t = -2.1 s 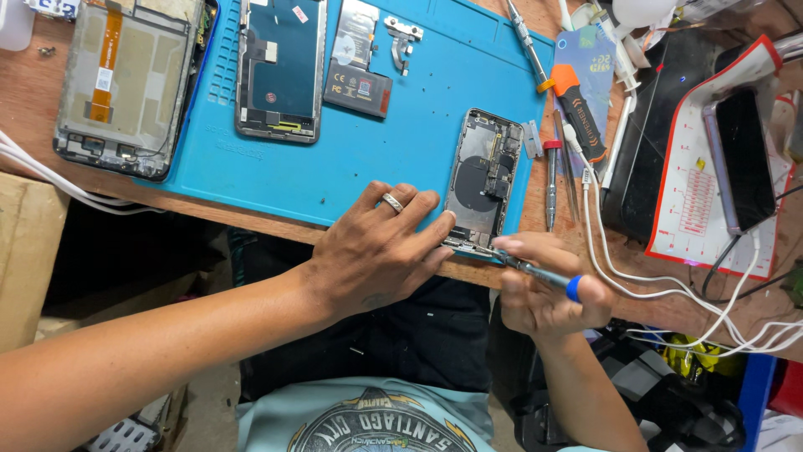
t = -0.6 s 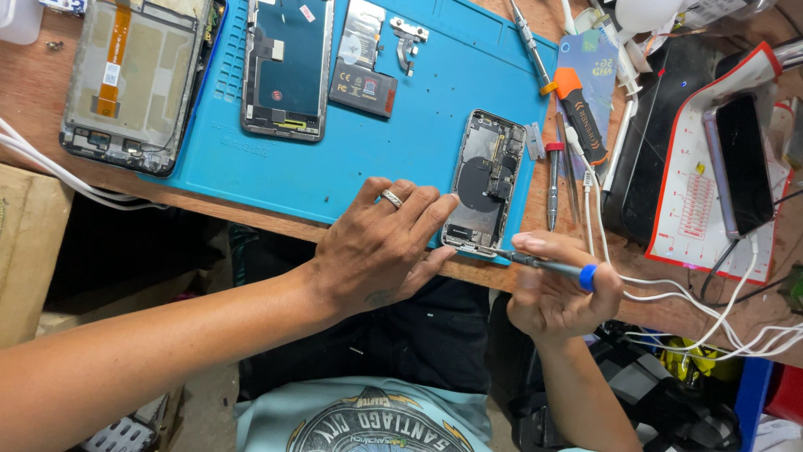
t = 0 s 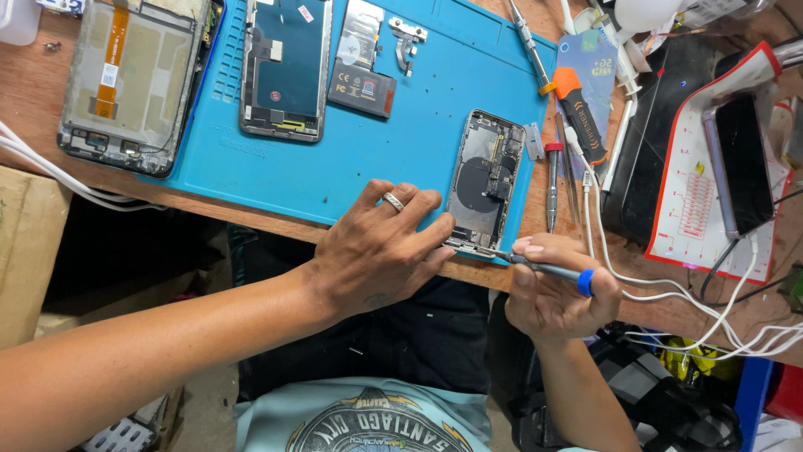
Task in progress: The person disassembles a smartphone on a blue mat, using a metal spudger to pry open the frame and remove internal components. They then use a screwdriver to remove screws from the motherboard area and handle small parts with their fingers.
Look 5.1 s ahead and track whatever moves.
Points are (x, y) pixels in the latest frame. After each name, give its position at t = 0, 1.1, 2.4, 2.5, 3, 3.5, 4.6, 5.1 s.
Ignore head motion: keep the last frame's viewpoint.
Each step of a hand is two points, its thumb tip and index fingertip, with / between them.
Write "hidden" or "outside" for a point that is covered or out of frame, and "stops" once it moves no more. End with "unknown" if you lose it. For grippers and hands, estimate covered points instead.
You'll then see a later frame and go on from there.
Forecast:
silver precision screwdriver with blue cap: (545, 267) (542, 270) (548, 260) (547, 260) (550, 263) (563, 263) (568, 258) (586, 255)
opened smartphone frame with motherboard and black coil: (484, 183) (494, 186) (493, 187) (491, 187) (491, 187) (492, 185) (500, 189) (508, 184)
left hand: (445, 253)/(442, 223) (445, 255)/(451, 226) (451, 254)/(450, 229) (450, 253)/(449, 230) (447, 251)/(443, 236) (443, 246)/(436, 233) (458, 257)/(455, 241) (468, 260)/(486, 247)
right hand: (517, 268)/(605, 275) (515, 261)/(600, 284) (522, 261)/(628, 263) (521, 263)/(626, 266) (525, 265)/(626, 262) (546, 254)/(644, 254) (551, 251)/(644, 252) (567, 248)/(660, 247)

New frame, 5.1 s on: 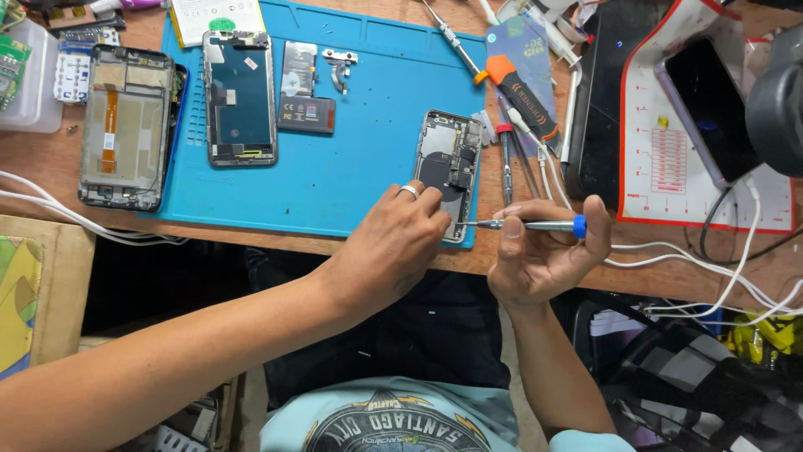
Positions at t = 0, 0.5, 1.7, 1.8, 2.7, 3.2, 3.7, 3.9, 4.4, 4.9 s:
left hand: (422, 249)/(432, 234) (430, 250)/(440, 234) (424, 241)/(428, 224) (417, 247)/(426, 227) (392, 264)/(401, 240) (398, 273)/(425, 232) (417, 249)/(431, 227) (414, 247)/(426, 230) (428, 237)/(432, 224) (426, 244)/(430, 230)

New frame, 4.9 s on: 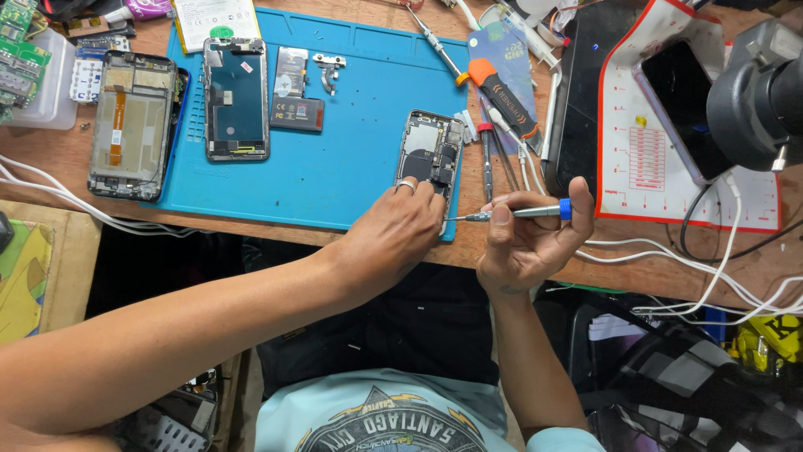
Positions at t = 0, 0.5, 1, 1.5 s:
silver precision screwdriver with blue cap: (518, 213) (516, 213) (474, 215) (472, 215)
left hand: (415, 238)/(417, 223) (408, 208)/(399, 197) (402, 231)/(401, 217) (399, 229)/(397, 211)
right hand: (501, 209)/(577, 184) (498, 211)/(572, 184) (459, 217)/(512, 183) (459, 216)/(514, 186)

